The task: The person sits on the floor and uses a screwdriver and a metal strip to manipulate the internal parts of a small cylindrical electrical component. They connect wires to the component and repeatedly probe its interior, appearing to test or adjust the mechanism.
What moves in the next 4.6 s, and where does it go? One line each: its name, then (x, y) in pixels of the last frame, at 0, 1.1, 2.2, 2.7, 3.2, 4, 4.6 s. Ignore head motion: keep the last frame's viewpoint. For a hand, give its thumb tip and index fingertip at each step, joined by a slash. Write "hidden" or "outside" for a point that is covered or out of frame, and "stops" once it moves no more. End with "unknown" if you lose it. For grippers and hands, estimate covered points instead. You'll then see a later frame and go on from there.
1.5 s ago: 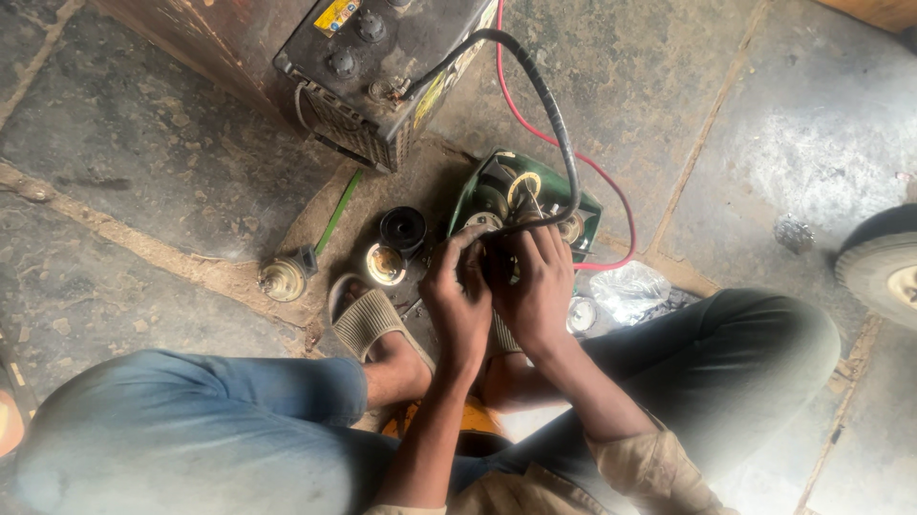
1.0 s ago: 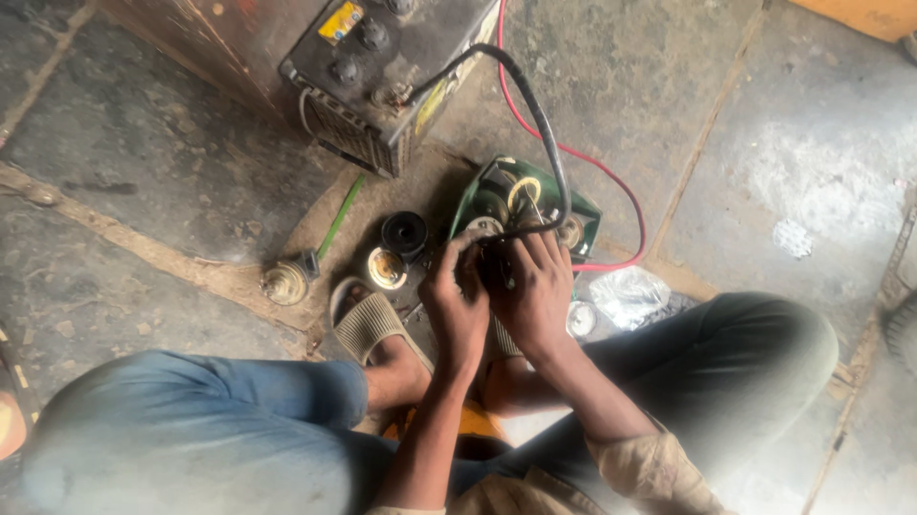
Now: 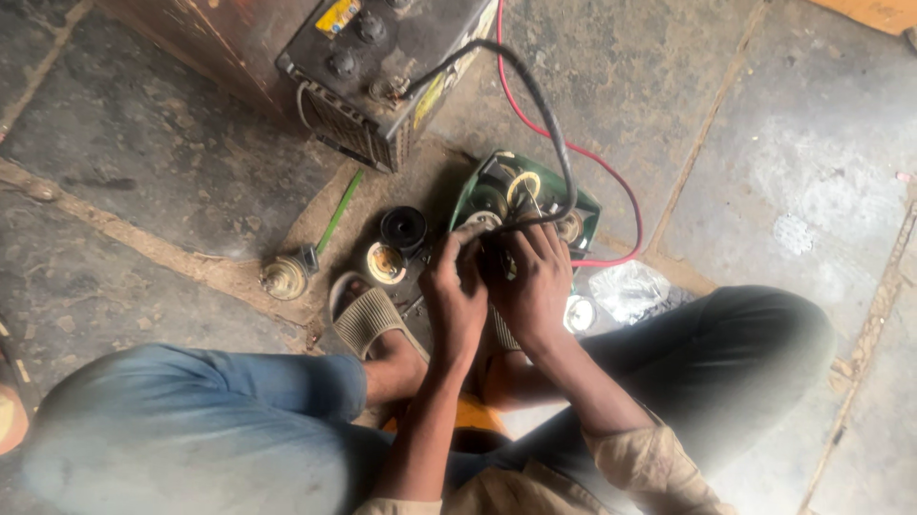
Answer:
round metal component with yellow interior: (489, 257) (392, 243) (439, 277) (431, 264) (430, 265) (454, 282) (447, 279)
green hacksaw blade strip: (338, 212) (338, 212) hidden hidden (541, 290) (575, 359) (534, 396)
red wire: (587, 153) (582, 56) stops
left hand: (477, 255)/(479, 227) (376, 234)/(358, 238) (379, 285)/(399, 265) (362, 259)/(412, 223) (354, 259)/(408, 221) (376, 281)/(425, 242) (375, 280)/(426, 242)
right hand: (486, 260)/(498, 244) (470, 278)/(470, 251) (372, 220)/(360, 208) (521, 227)/(502, 232) (509, 302)/(508, 289) (496, 306)/(505, 289) (461, 308)/(470, 291)

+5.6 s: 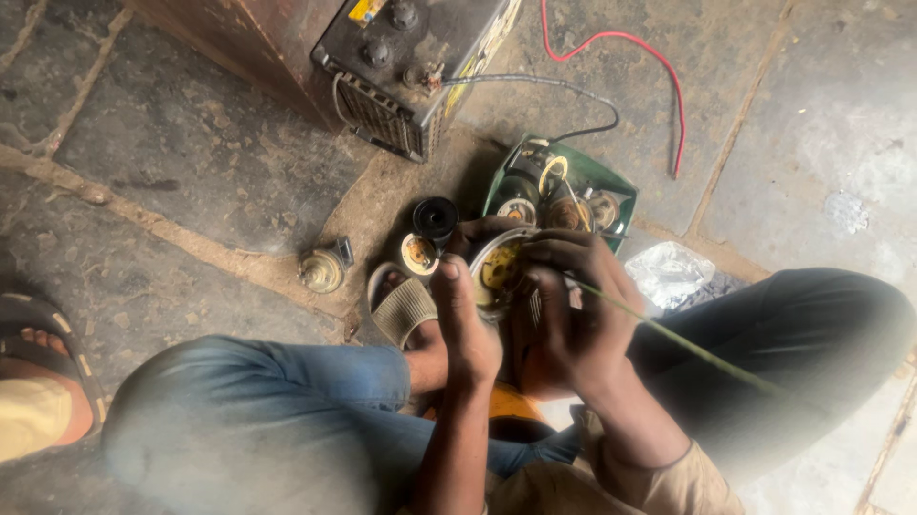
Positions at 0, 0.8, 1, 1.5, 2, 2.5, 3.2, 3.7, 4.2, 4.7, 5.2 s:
round metal component with yellow interior: (502, 269) (503, 262) (501, 261) (502, 259) (480, 262) (487, 259) (461, 225) (460, 234) stops
green hacksaw blade strip: (673, 338) (682, 297) (677, 290) (663, 277) (690, 280) (654, 260) (573, 201) (574, 211) (567, 215) (569, 214) (565, 231)
left hand: (435, 262)/(479, 244) (448, 247)/(502, 226) (448, 244)/(502, 225) (449, 242)/(497, 226) (419, 243)/(465, 223) (432, 243)/(472, 218) (421, 210)/(431, 197) (428, 227)/(426, 214) (423, 226)/(427, 210) stops
right hand: (534, 267)/(536, 251) (532, 253)/(534, 240) (529, 252)/(530, 241) (527, 252)/(530, 239) (554, 248)/(550, 236) (523, 249)/(531, 227) (491, 213)/(497, 203) (489, 224)/(498, 218) stops

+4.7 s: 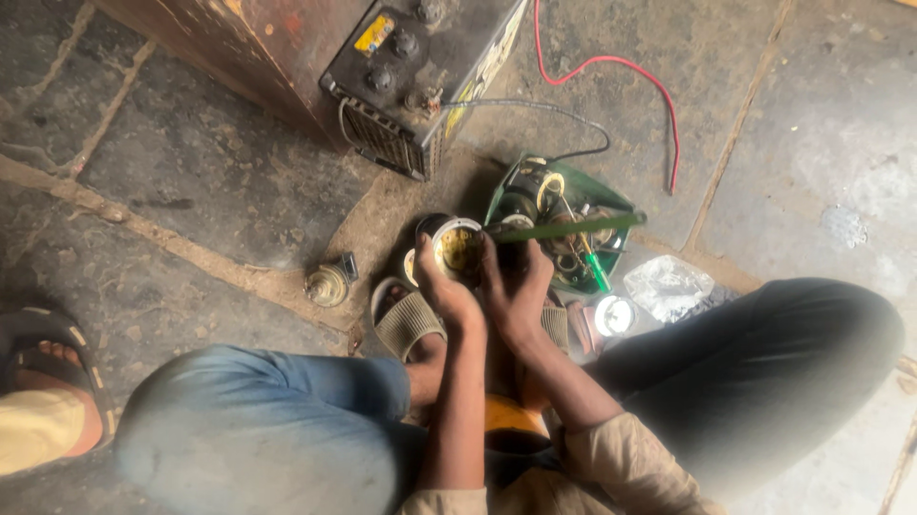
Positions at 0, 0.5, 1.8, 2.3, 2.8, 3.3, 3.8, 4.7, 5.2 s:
green hacksaw blade strip: (566, 229) (562, 246) (563, 225) (554, 231) (554, 233) (554, 229) (570, 223) (535, 307) (529, 317)
left hand: (422, 240)/(431, 227) (423, 243)/(433, 230) (421, 237)/(427, 225) (420, 237)/(438, 227) (417, 239)/(432, 226) (416, 237)/(437, 229) (416, 235)/(441, 226) (416, 236)/(446, 220) (417, 233)/(449, 217)
right hand: (485, 239)/(493, 234) (483, 238)/(493, 234) (479, 234)/(490, 229) (482, 235)/(493, 229) (479, 233)/(488, 227) (479, 232)/(488, 225) (485, 232)/(493, 227) (482, 256)/(493, 248) (481, 261)/(492, 251)

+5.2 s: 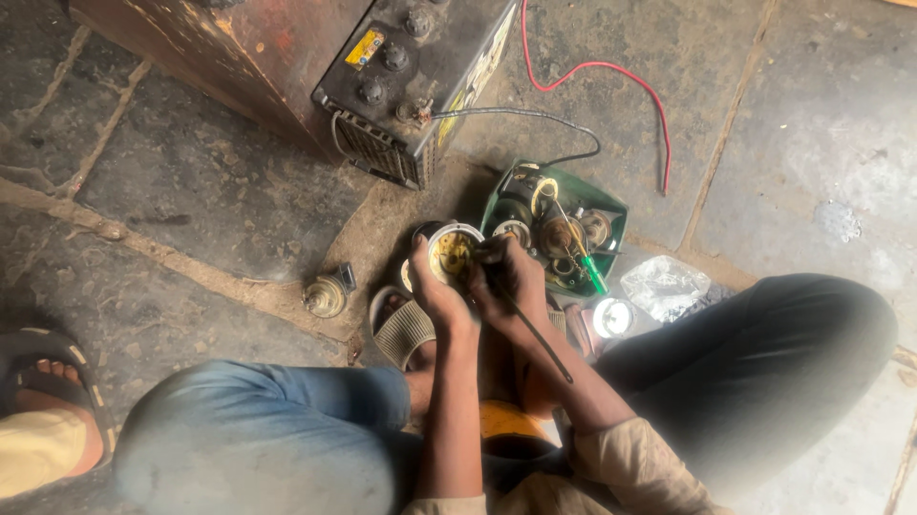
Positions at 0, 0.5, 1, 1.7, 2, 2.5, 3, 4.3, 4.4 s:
green hacksaw blade strip: (527, 322) (536, 314) (557, 308) (557, 315) (552, 319) (553, 321) (552, 321) (550, 309) (545, 314)
left hand: (414, 242)/(444, 224) (416, 237)/(444, 227) (429, 231)/(452, 229) stops
right hand: (477, 267)/(488, 257) (481, 274)/(491, 260) (498, 274)/(494, 252) (502, 269)/(503, 255) (497, 270)/(500, 261) (497, 271)/(502, 263) (499, 266)/(503, 259) stops

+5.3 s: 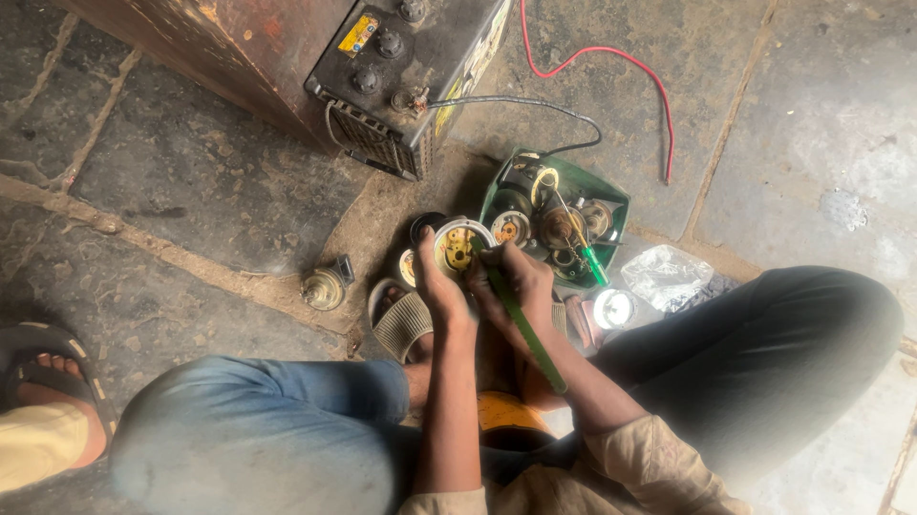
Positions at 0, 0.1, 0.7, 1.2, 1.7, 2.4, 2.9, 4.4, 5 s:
green hacksaw blade strip: (519, 318) (519, 315) (510, 321) (515, 320) (515, 315) (551, 280) (574, 230) (562, 214) (566, 223)
left hand: (420, 235)/(443, 230) (421, 235)/(445, 230) (420, 238)/(445, 225) (421, 239)/(442, 228) (416, 235)/(443, 223) (430, 233)/(444, 224) (442, 237)/(442, 226) (441, 232)/(443, 224) (436, 229)/(446, 224)
right hand: (475, 263)/(488, 260) (475, 264)/(488, 259) (473, 267)/(484, 260) (475, 264)/(486, 261) (472, 262)/(482, 256) (494, 251)/(485, 238) (493, 241)/(495, 234) stops

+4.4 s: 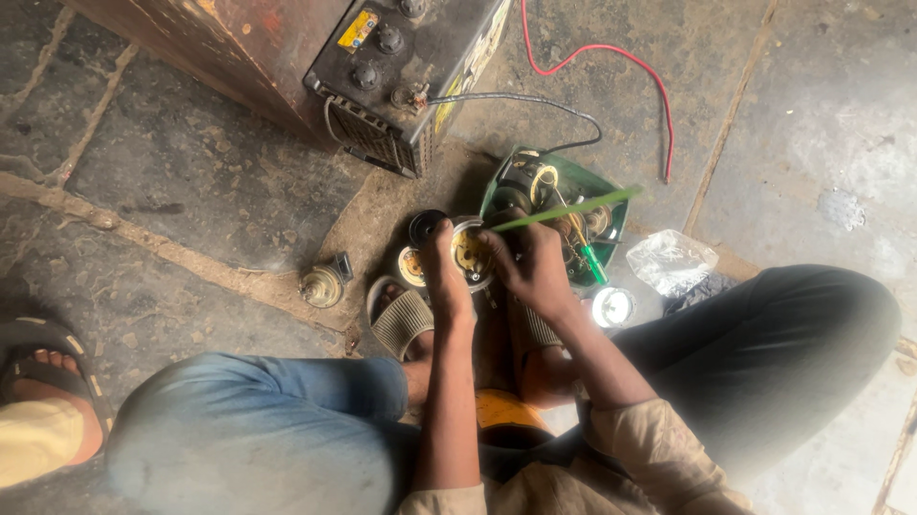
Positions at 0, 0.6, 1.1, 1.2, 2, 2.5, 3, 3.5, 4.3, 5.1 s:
round metal component with yellow interior: (468, 252) (469, 253) (454, 246) (451, 246) (448, 246) (422, 249) (417, 252) (416, 257) (446, 259) (453, 274)
green hacksaw blade strip: (562, 212) (566, 221) (534, 263) (528, 271) (480, 334) stops
black wire: (560, 107) (560, 107) (560, 107) (560, 107) (560, 107) (560, 107) (560, 107) (560, 107) (607, 76) (542, 181)
left hand: (440, 229)/(442, 222) (435, 227)/(445, 222) (411, 227)/(444, 212) (408, 227)/(439, 213) (412, 236)/(419, 224) (380, 239)/(392, 225) (372, 243)/(388, 227) (373, 249)/(385, 239) (413, 243)/(423, 235) (437, 260)/(439, 246)
right hand: (486, 233)/(493, 225) (488, 237)/(490, 229) (495, 320)/(498, 320) (501, 337)/(503, 336) (476, 273)/(483, 258) (488, 281)/(495, 273) (486, 296)/(486, 291) (487, 280)/(486, 257) (652, 97)/(657, 97) (648, 163)/(679, 150)

